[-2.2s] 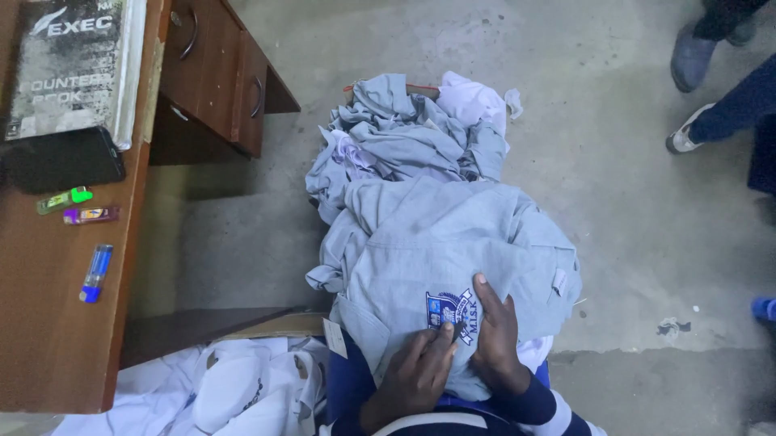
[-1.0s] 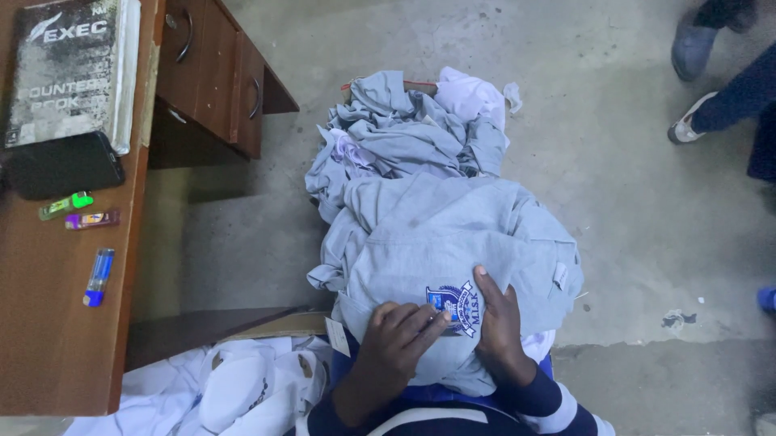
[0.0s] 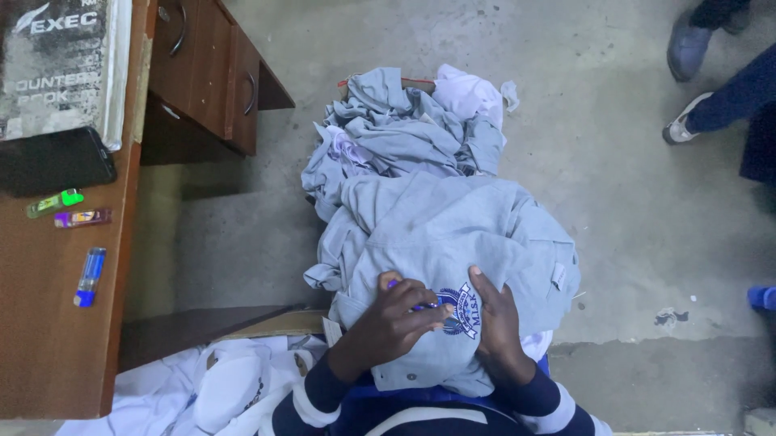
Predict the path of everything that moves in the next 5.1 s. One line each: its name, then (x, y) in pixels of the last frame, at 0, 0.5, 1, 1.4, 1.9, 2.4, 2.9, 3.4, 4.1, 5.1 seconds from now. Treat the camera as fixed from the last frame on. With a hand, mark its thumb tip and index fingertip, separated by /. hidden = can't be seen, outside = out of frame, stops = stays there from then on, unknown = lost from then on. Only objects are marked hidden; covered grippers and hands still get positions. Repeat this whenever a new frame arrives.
purple-handled thread snips: (422, 306) (422, 305) (427, 306) (428, 307) (427, 306) (426, 306) (425, 305) (425, 305) (442, 345) (446, 342)
left hand: (437, 326)/(448, 312) (435, 316)/(450, 306) (439, 324)/(453, 308) (436, 321)/(455, 306) (429, 318)/(454, 311) (441, 319)/(455, 307) (444, 320)/(456, 307) (439, 316)/(452, 307) (457, 353)/(453, 329) (453, 348)/(449, 328)
right hand: (472, 270)/(458, 285) (464, 297)/(468, 269) (468, 270)/(468, 297) (455, 304)/(466, 270) (471, 269)/(456, 278) (462, 291)/(458, 286) (465, 273)/(472, 308) (462, 282)/(463, 307) (469, 268)/(468, 299) (466, 269)/(466, 300)

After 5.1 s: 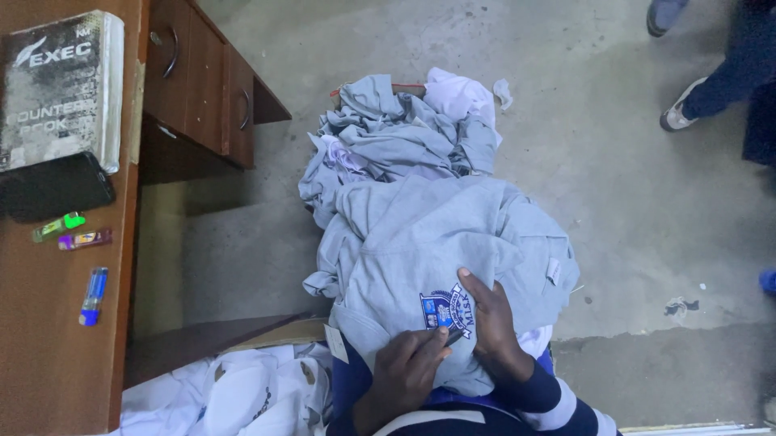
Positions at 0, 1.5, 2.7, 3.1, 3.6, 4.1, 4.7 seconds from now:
purple-handled thread snips: (441, 344) (429, 342) (423, 334) (422, 336) (417, 331) stops
left hand: (449, 350)/(444, 329) (438, 349)/(426, 325) (430, 342)/(422, 321) (429, 344)/(417, 321) (428, 336)/(414, 313) (424, 337)/(420, 319) (421, 333)/(410, 314)
right hand: (460, 269)/(461, 300) (448, 305)/(444, 289) (442, 296)/(445, 280) (447, 296)/(446, 287) (453, 322)/(448, 300) (454, 323)/(452, 294) (459, 326)/(456, 299)

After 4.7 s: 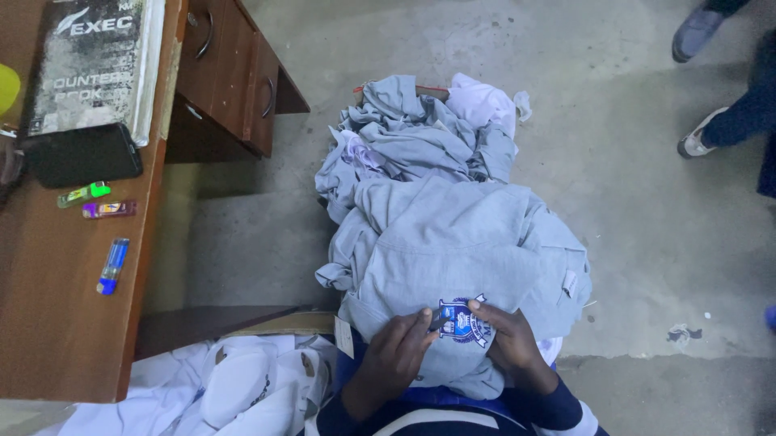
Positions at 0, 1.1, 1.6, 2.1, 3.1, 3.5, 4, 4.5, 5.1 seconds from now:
purple-handled thread snips: (430, 328) (433, 330) (412, 302) (414, 296) (420, 302) (424, 334) (443, 349) stops
left hand: (436, 334)/(429, 314) (439, 338)/(431, 313) (427, 327)/(436, 302) (423, 318)/(438, 299) (435, 312)/(444, 300) (440, 347)/(436, 321) (449, 356)/(441, 329) stops
right hand: (470, 331)/(470, 305) (470, 329)/(467, 306) (474, 331)/(470, 308) (469, 342)/(470, 311) (471, 320)/(464, 309) (469, 328)/(469, 302) (468, 304)/(465, 296) (466, 297)/(468, 280) (467, 300)/(466, 295)

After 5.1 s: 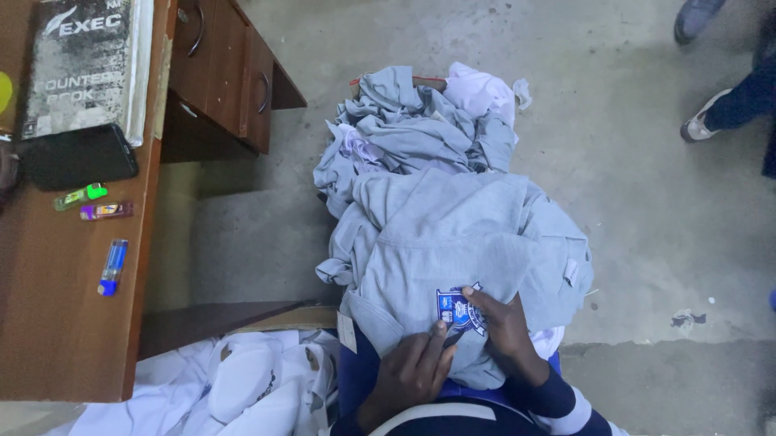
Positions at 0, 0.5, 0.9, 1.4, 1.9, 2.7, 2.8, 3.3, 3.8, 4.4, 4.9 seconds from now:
purple-handled thread snips: (446, 343) (449, 343) (437, 335) stops
left hand: (454, 348)/(442, 325) (457, 350)/(446, 328) (448, 339)/(434, 323) (443, 343)/(433, 320) (445, 339)/(438, 319) (445, 345)/(434, 318) (446, 344)/(435, 317) (444, 342)/(437, 337) (443, 336)/(434, 316) (446, 335)/(435, 314) (444, 343)/(435, 316)
right hand: (467, 293)/(466, 288) (465, 291)/(468, 279) (468, 305)/(464, 291) (471, 292)/(465, 289) (468, 314)/(465, 292) (469, 314)/(466, 291) (472, 308)/(466, 291) (471, 303)/(465, 295) (469, 316)/(468, 294) stops

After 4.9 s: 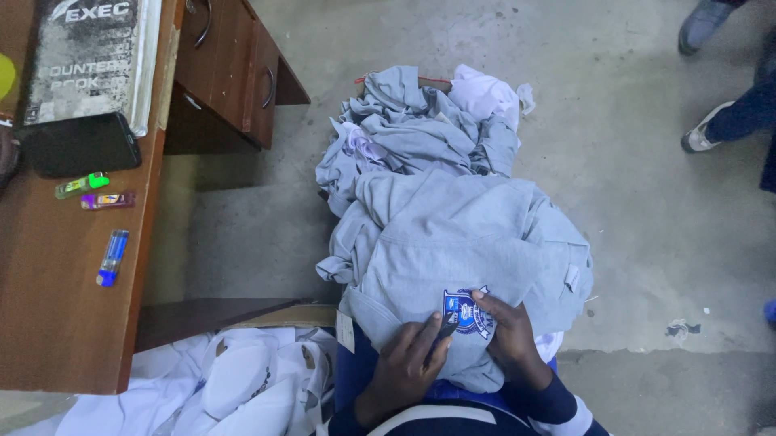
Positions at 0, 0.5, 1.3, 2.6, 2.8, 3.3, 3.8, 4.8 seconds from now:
purple-handled thread snips: (441, 332) (442, 331) (442, 328) (439, 325) (436, 331) (437, 326) (439, 325) (444, 366)
left hand: (448, 344)/(439, 317) (446, 342)/(442, 313) (448, 340)/(440, 315) (442, 334)/(438, 313) (446, 337)/(436, 315) (443, 334)/(440, 330) (442, 335)/(439, 313) (466, 380)/(467, 339)

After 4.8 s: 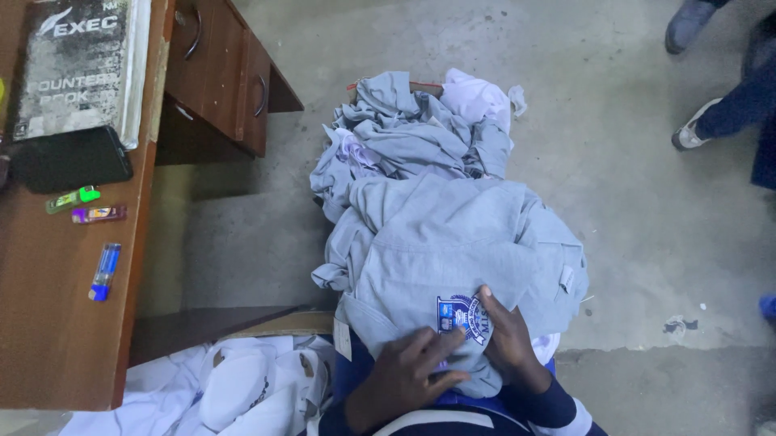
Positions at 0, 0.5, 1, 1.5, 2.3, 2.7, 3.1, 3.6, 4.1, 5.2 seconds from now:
purple-handled thread snips: (439, 366) hidden hidden hidden (437, 343) (437, 342) (444, 344) (434, 339) (439, 342) (443, 338)
left hand: (462, 378)/(461, 338) (407, 306)/(410, 282) (481, 367)/(508, 348) (464, 405)/(485, 397) (436, 350)/(444, 323) (436, 347)/(446, 325) (442, 351)/(455, 329) (433, 345)/(444, 323) (433, 349)/(444, 328) (440, 344)/(450, 324)
right hand: (477, 310)/(475, 289) (504, 282)/(469, 315) (500, 280)/(477, 293) (500, 277)/(464, 284) (462, 293)/(470, 267) (467, 300)/(463, 280) (464, 310)/(460, 289) (462, 298)/(459, 287) (463, 305)/(459, 292) (464, 295)/(466, 277)

